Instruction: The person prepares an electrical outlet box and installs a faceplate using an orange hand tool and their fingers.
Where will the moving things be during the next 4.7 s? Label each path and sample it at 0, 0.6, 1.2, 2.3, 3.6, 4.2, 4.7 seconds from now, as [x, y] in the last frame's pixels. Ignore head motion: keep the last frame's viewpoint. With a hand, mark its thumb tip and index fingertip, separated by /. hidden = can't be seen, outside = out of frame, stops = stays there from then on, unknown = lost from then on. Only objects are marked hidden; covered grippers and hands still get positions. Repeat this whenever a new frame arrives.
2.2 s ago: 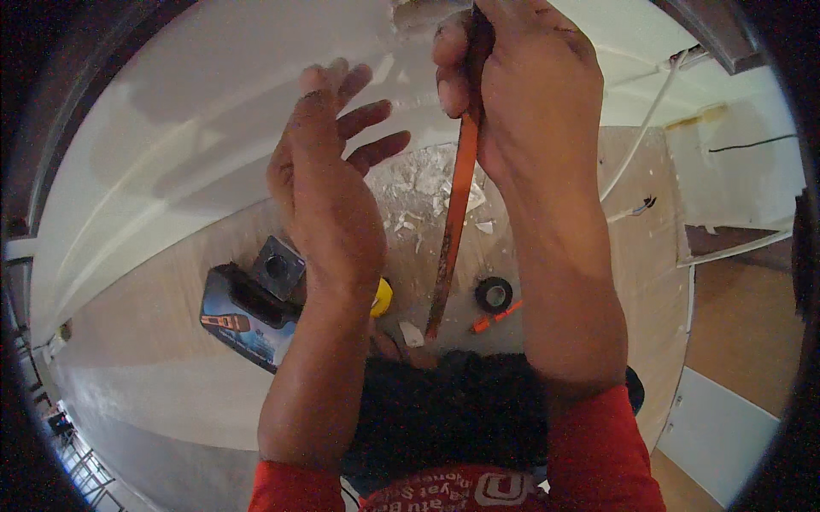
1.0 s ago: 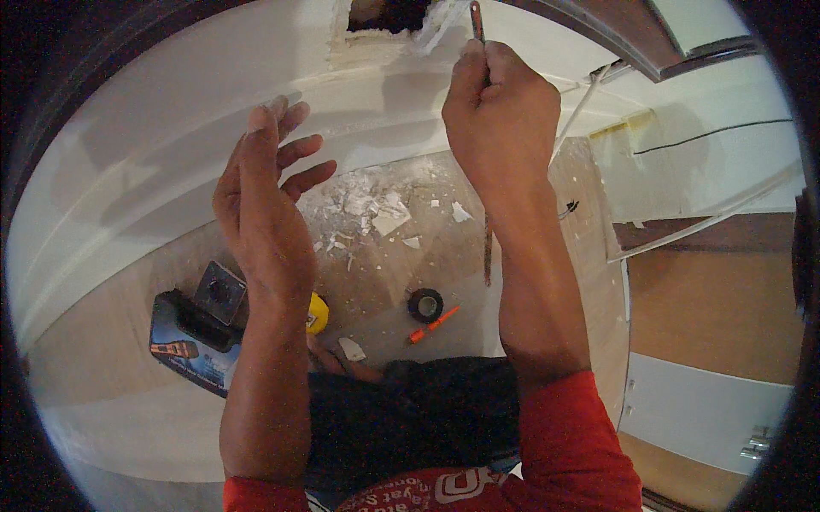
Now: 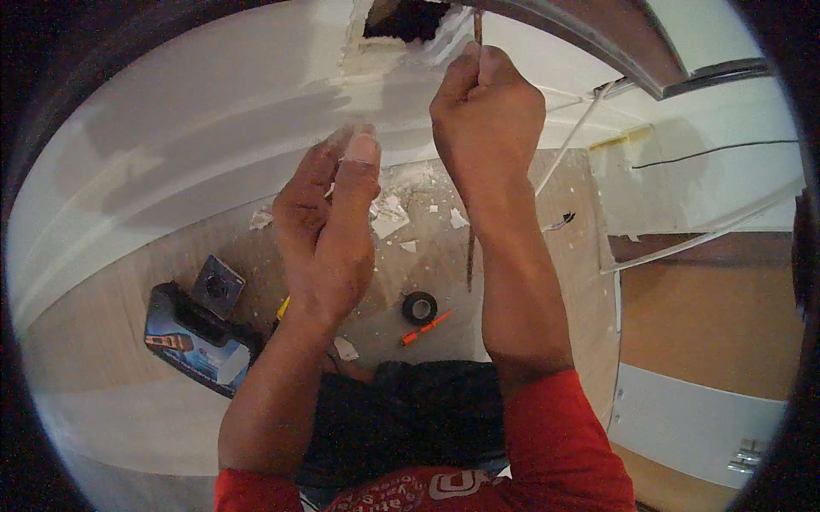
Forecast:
orange hacksaw blade: [471, 241] [465, 235] [468, 231] [461, 259] [470, 263] [470, 259] [466, 277]
left hand: [357, 144]/[364, 130] [358, 140]/[365, 131] [359, 141]/[361, 127] [467, 206]/[413, 156] [476, 220]/[405, 147] [478, 211]/[407, 141] [480, 224]/[418, 144]
right hand: [452, 61]/[467, 73] [451, 62]/[461, 80] [453, 69]/[463, 77] [435, 96]/[442, 114] [436, 92]/[445, 103] [436, 96]/[445, 106] [431, 98]/[440, 112]

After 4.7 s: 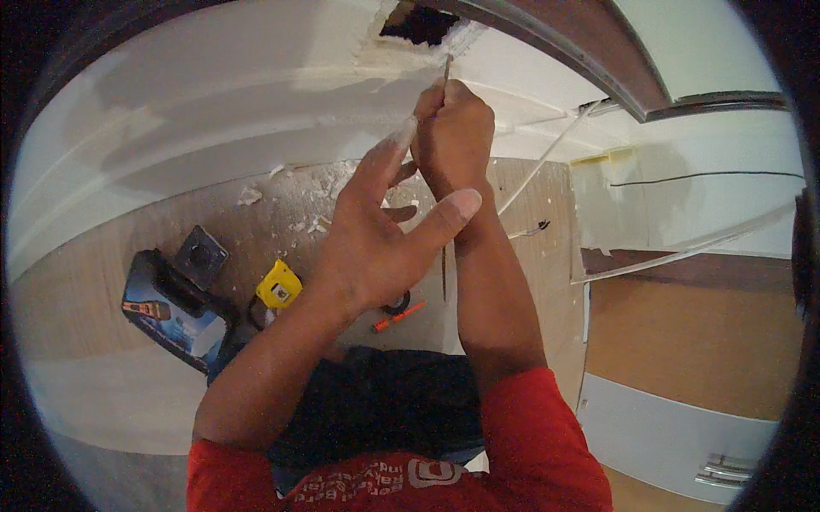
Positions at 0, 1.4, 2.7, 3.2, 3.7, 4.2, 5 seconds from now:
orange hacksaw blade: [443, 259] [451, 251] [465, 226] [432, 221] [398, 197] [392, 202] [409, 225]
left hand: [462, 204]/[412, 130] [457, 185]/[405, 129] [445, 171]/[382, 114] [403, 148]/[363, 121] [397, 151]/[365, 126] [386, 152]/[364, 124] [386, 152]/[366, 123]
right hand: [427, 92]/[434, 106] [432, 97]/[432, 113] [436, 90]/[434, 107] [441, 111]/[421, 122] [412, 77]/[386, 84] [451, 57]/[446, 64] [435, 71]/[411, 77]

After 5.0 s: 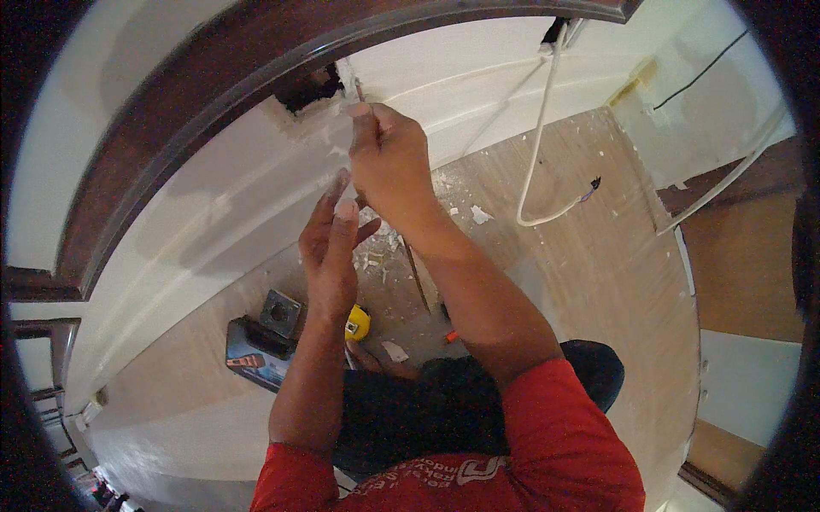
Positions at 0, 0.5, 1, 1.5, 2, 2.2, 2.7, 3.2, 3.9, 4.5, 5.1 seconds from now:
orange hacksaw blade: [407, 250] [408, 223] [395, 213] [391, 208] [396, 219] [397, 217] [581, 308] [584, 295] [592, 296] [602, 306] [500, 267]
left hand: [347, 202]/[343, 177] [355, 203]/[348, 176] [367, 204]/[355, 179] [372, 208]/[362, 179] [350, 203]/[347, 176] [347, 198]/[343, 173] [369, 168]/[339, 144] [374, 143]/[338, 107] [302, 183]/[276, 142] [281, 192]/[287, 144] [392, 175]/[399, 136]
right hand: [363, 113]/[355, 124] [365, 78]/[358, 92] [359, 78]/[356, 103] [357, 78]/[352, 96] [366, 96]/[358, 113] [369, 103]/[362, 118] [453, 235]/[463, 233] [483, 271]/[488, 269] [483, 267]/[487, 262] [481, 287]/[483, 283] [491, 268]/[488, 260]

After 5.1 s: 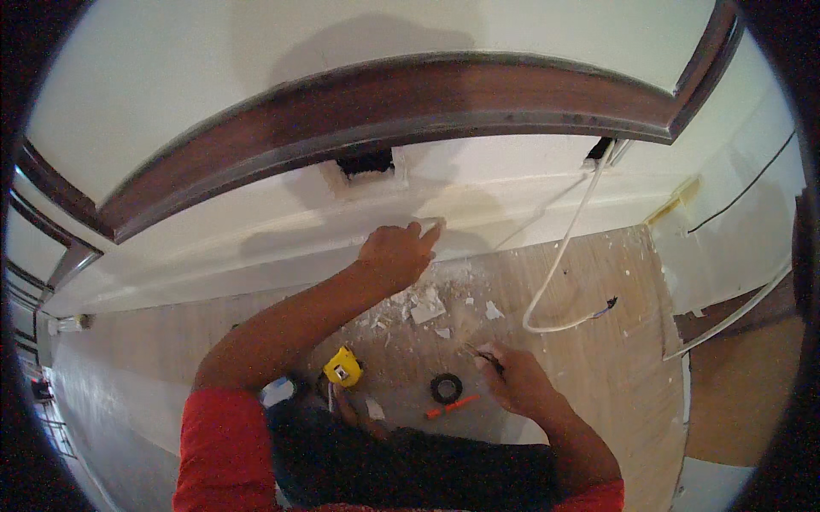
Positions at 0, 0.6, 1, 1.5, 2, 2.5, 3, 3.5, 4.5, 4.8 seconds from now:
orange hacksaw blade: [495, 364] [494, 361] [503, 370] [514, 381] stops
dark square faceplate with round hole: [282, 337] [282, 337] [282, 337] [282, 337] [279, 322] [247, 310] [267, 321] [288, 331] stops
black outlet socket with white frame: hidden hidden hidden hidden [306, 347] [291, 340] [325, 314] [365, 300] [396, 258] [375, 190]
left hand: [419, 254]/[436, 221] [310, 274]/[301, 257] [341, 328]/[338, 311] [285, 350]/[259, 319] [297, 327]/[271, 305] [262, 309]/[245, 298] [293, 312]/[296, 294] [334, 284]/[345, 279] [353, 223]/[357, 218] [326, 211]/[341, 213]
right hand: [482, 363]/[483, 354] [489, 364]/[488, 357] [465, 356]/[472, 354] [343, 355]/[352, 348] [340, 342]/[350, 329] [306, 348]/[299, 332] [367, 312]/[333, 303] [433, 299]/[369, 284] [416, 271]/[412, 223] [358, 215]/[425, 175]

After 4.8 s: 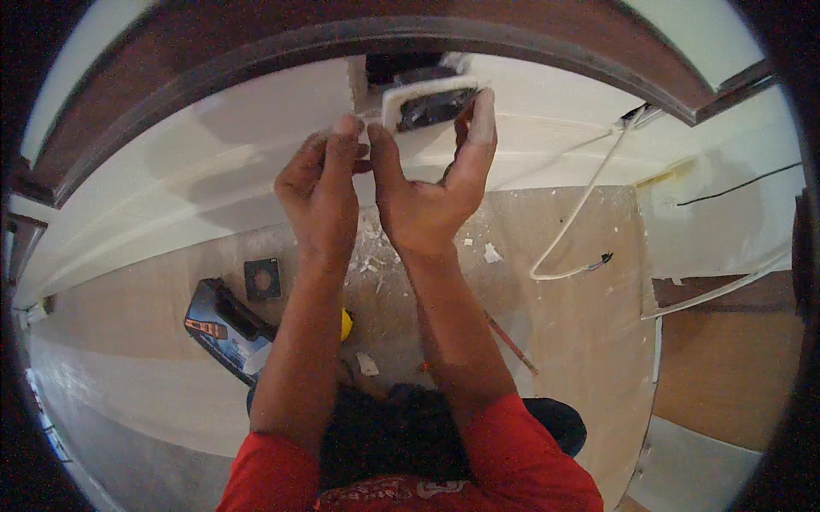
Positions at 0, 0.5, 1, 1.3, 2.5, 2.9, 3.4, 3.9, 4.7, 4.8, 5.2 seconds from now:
dark square faceplate with round hole: [263, 279] [263, 279] [263, 279] [263, 279] [263, 279] [263, 279] [263, 279] [263, 279] [263, 279] [263, 279] [267, 259]
black outlet socket with white frame: [429, 100] [409, 80] stops
left hand: [344, 124]/[357, 129] [329, 106]/[349, 110] [309, 114]/[366, 104] [296, 126]/[360, 115] [296, 139]/[370, 119] [291, 136]/[374, 113] [293, 140]/[371, 113] [362, 129]/[364, 120] [268, 231]/[251, 215] [276, 270]/[260, 242] [294, 282]/[256, 232]
right hand: [385, 132]/[485, 94] [369, 105]/[453, 78] [391, 105]/[447, 73] [384, 103]/[451, 85] [388, 99]/[441, 86] [387, 98]/[442, 77] [407, 115]/[428, 92] [425, 97]/[438, 87] [321, 264]/[329, 259] [316, 278]/[324, 273] [320, 273]/[329, 260]

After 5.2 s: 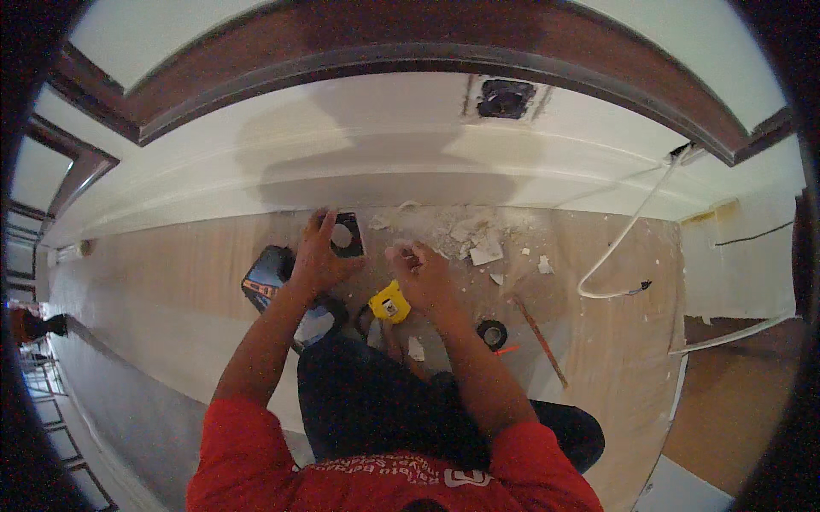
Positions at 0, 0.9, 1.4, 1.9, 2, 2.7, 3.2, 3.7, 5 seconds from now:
dark square faceplate with round hole: [342, 236] [500, 186] [521, 217] [603, 261] [624, 289] [662, 435] [664, 441] [660, 447] [511, 123]
left hand: [362, 261]/[334, 210] [457, 185]/[455, 158] [478, 195]/[478, 166] [562, 224]/[561, 190] [588, 249]/[589, 215] [638, 410]/[666, 377] [641, 418]/[672, 387] [637, 425]/[669, 395] [462, 127]/[456, 118]
right hand: [392, 255]/[401, 246] [505, 215]/[504, 196] [570, 230]/[539, 231] [601, 279]/[591, 271] [619, 304]/[610, 293] [641, 419]/[635, 404] [638, 418]/[639, 409] [636, 422]/[634, 415] [535, 140]/[543, 132]

